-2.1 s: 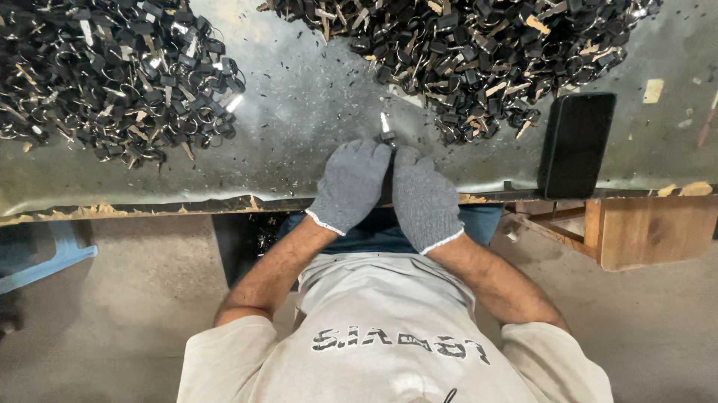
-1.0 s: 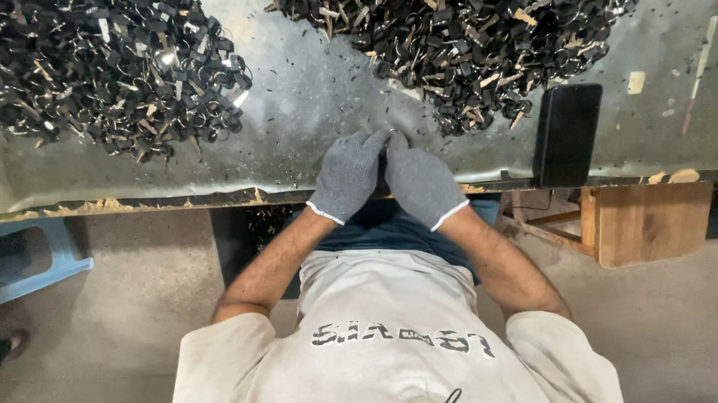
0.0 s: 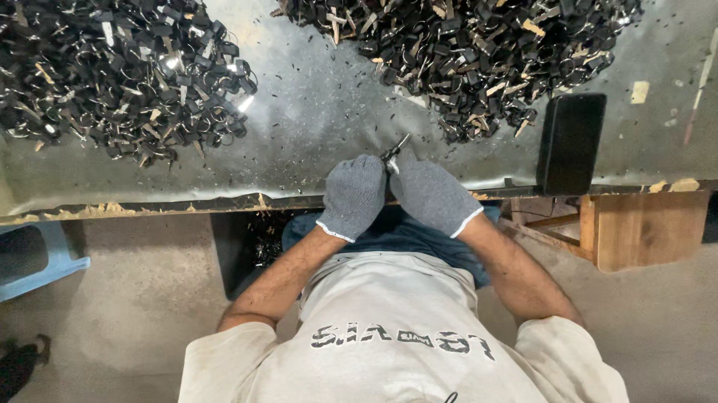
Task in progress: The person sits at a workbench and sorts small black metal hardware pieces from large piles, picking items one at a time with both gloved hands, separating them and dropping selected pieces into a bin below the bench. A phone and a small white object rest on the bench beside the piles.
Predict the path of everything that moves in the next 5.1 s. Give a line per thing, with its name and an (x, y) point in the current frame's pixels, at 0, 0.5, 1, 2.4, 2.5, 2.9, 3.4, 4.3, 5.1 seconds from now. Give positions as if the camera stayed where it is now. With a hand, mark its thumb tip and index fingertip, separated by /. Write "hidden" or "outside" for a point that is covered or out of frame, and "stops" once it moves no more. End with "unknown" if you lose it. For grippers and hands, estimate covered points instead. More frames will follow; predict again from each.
black-headed keys on a ring: hidden hidden hidden hidden hidden (370, 107) (372, 114) (388, 125) (393, 132)
small metal cutter: (394, 167) (404, 167) (413, 167) (441, 187) (439, 185) (416, 180) (409, 165) (395, 141) (407, 152)
left hand: (380, 174)/(376, 172) (383, 180)/(381, 175) (380, 173)/(376, 167) (391, 122)/(405, 84) (398, 110)/(402, 81) (374, 114)/(366, 85) (373, 128)/(374, 113) (376, 151)/(380, 134) (384, 157)/(378, 123)
right hand: (392, 182)/(403, 151) (407, 175)/(415, 173) (413, 179)/(423, 160) (429, 185)/(438, 173) (427, 186)/(437, 175) (408, 186)/(417, 161) (405, 176)/(417, 142) (400, 154)/(413, 143) (405, 170)/(423, 137)

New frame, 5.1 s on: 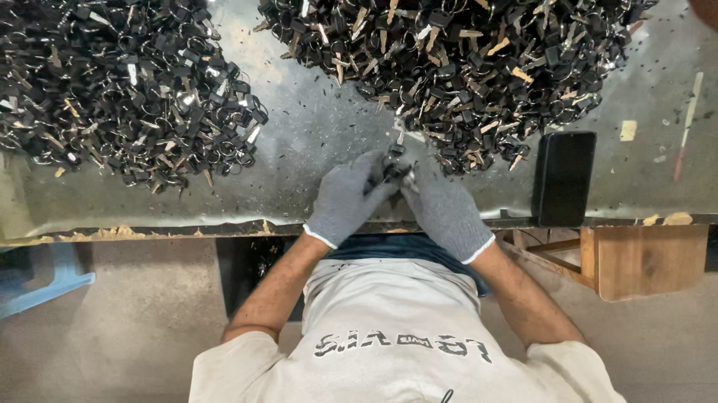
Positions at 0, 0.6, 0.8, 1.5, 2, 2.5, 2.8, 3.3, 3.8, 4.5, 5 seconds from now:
black-headed keys on a ring: (394, 160) (397, 161) (395, 156) (398, 161) (395, 158) (393, 155) (394, 156) (399, 147) (394, 162) (367, 161) hidden
small metal cutter: (408, 178) (403, 173) (396, 164) (400, 177) (404, 175) (398, 166) (404, 164) (414, 160) (409, 162) (403, 164) (405, 184)
left hand: (385, 184)/(380, 151) (385, 172)/(383, 159) (383, 172)/(384, 161) (382, 178)/(384, 164) (380, 173)/(380, 149) (381, 174)/(384, 160) (379, 177)/(389, 155) (383, 170)/(382, 151) (378, 181)/(389, 157) (363, 163)/(364, 148) (397, 131)/(396, 118)
right hand: (406, 195)/(423, 164) (401, 187)/(415, 172) (395, 173)/(408, 161) (398, 189)/(416, 161) (402, 184)/(411, 160) (409, 168)/(419, 148) (401, 180)/(414, 144) (404, 168)/(422, 152) (404, 191)/(408, 172) (400, 181)/(413, 156) (409, 200)/(422, 158)

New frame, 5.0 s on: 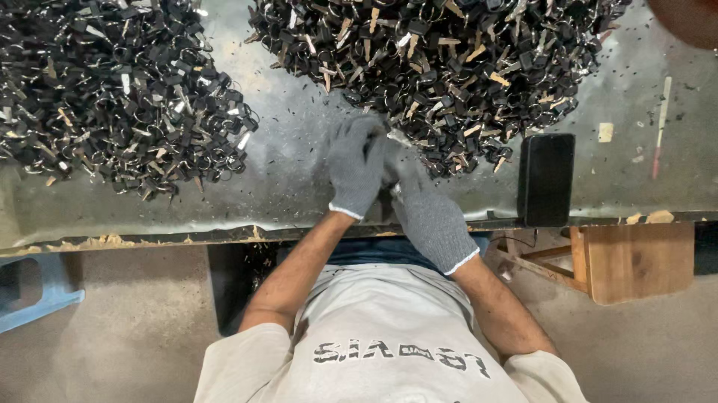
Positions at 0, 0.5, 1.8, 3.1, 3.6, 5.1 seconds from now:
black-headed keys on a ring: hidden (377, 149) (379, 169) (385, 159) (378, 162) hidden
small metal cutter: (396, 191) (390, 197) hidden hidden (380, 183) (374, 204)
left hand: (386, 139)/(384, 126) (387, 149)/(392, 133) (370, 189)/(371, 176) (366, 185)/(374, 168) (361, 182)/(366, 157) (361, 168)/(374, 139)
right hand: (400, 207)/(411, 165) (394, 211)/(403, 172) (388, 198)/(398, 180) (388, 189)/(392, 180) (386, 198)/(394, 170) (379, 217)/(388, 200)

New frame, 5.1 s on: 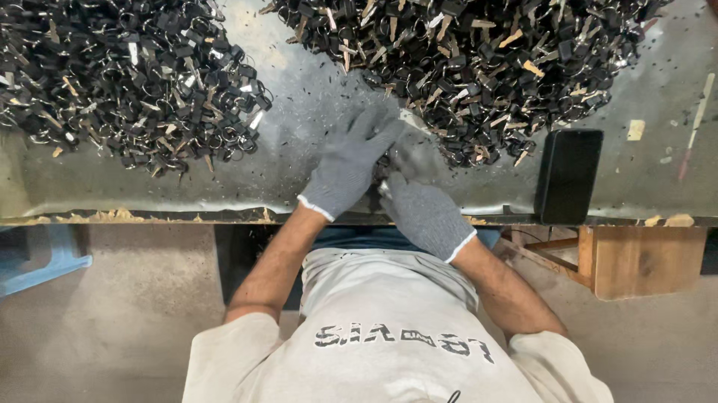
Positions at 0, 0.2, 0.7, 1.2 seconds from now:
small metal cutter: (384, 188) (409, 165) (396, 159) hidden
left hand: (374, 153)/(389, 123) (384, 160)/(391, 143) (378, 167)/(378, 158) (369, 160)/(374, 128)
right hand: (388, 202)/(398, 185) (407, 174)/(417, 161) (393, 174)/(402, 148) (396, 175)/(408, 144)

